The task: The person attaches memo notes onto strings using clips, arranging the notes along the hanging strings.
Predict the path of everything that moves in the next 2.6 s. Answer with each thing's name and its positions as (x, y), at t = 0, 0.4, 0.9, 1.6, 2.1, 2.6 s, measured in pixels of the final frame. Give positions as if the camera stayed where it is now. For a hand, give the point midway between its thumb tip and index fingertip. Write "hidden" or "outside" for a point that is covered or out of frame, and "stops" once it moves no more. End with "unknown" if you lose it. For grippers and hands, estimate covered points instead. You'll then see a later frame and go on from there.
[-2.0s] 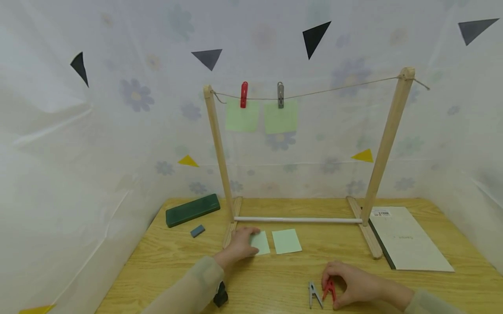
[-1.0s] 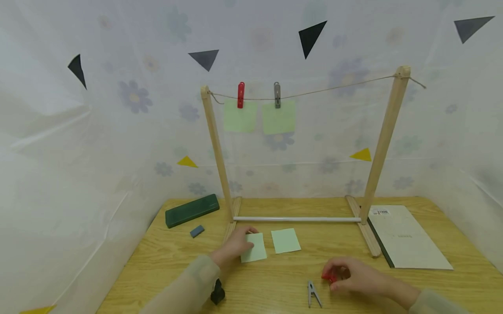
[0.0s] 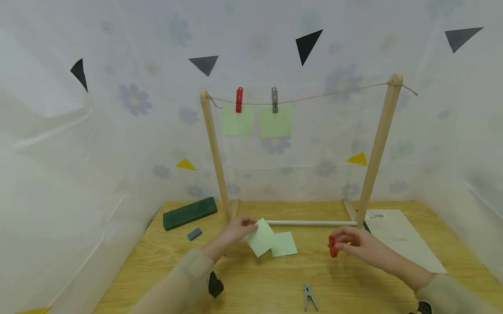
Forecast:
light green memo note: (260, 237) (275, 227) (290, 209) (299, 190) (305, 176) hidden
red clothespin: (332, 246) (337, 223) (343, 196) (345, 166) (345, 151) hidden
left hand: (261, 225) (271, 216) (282, 202) (292, 183) (297, 170) unknown
right hand: (335, 241) (341, 217) (347, 191) (350, 160) (350, 144) unknown

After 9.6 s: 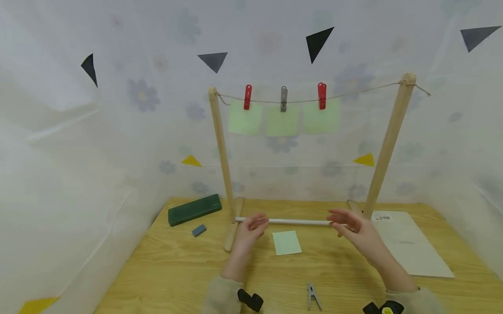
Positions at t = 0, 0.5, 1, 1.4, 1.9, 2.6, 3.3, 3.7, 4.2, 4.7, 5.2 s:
gray clothespin: (313, 296) (313, 296) (313, 296) (313, 296) (313, 296) (313, 296) (316, 294) (316, 291) (315, 282) (311, 268) (320, 241)
left hand: (268, 219) (277, 229) (280, 234) (280, 236) (281, 240) (282, 243) (284, 245) (284, 244) (285, 246) (284, 245) (287, 233)
right hand: (334, 217) (328, 236) (318, 255) (314, 269) (312, 284) (314, 297) (317, 300) (316, 296) (315, 282) (311, 266) (323, 239)

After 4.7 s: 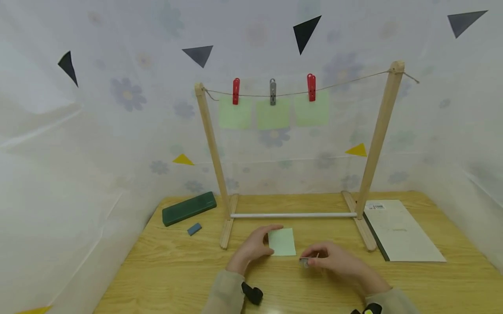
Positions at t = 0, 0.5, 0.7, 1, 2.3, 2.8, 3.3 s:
light green memo note: (281, 242) (284, 235) (288, 228) (292, 220) (325, 167) (335, 144) hidden
gray clothespin: (307, 261) (315, 234) (323, 225) (336, 214) (369, 138) (374, 104) hidden
left hand: (280, 240) (282, 228) (285, 221) (289, 213) (314, 168) (325, 152) unknown
right hand: (307, 259) (317, 232) (325, 223) (337, 207) (375, 131) (382, 101) unknown

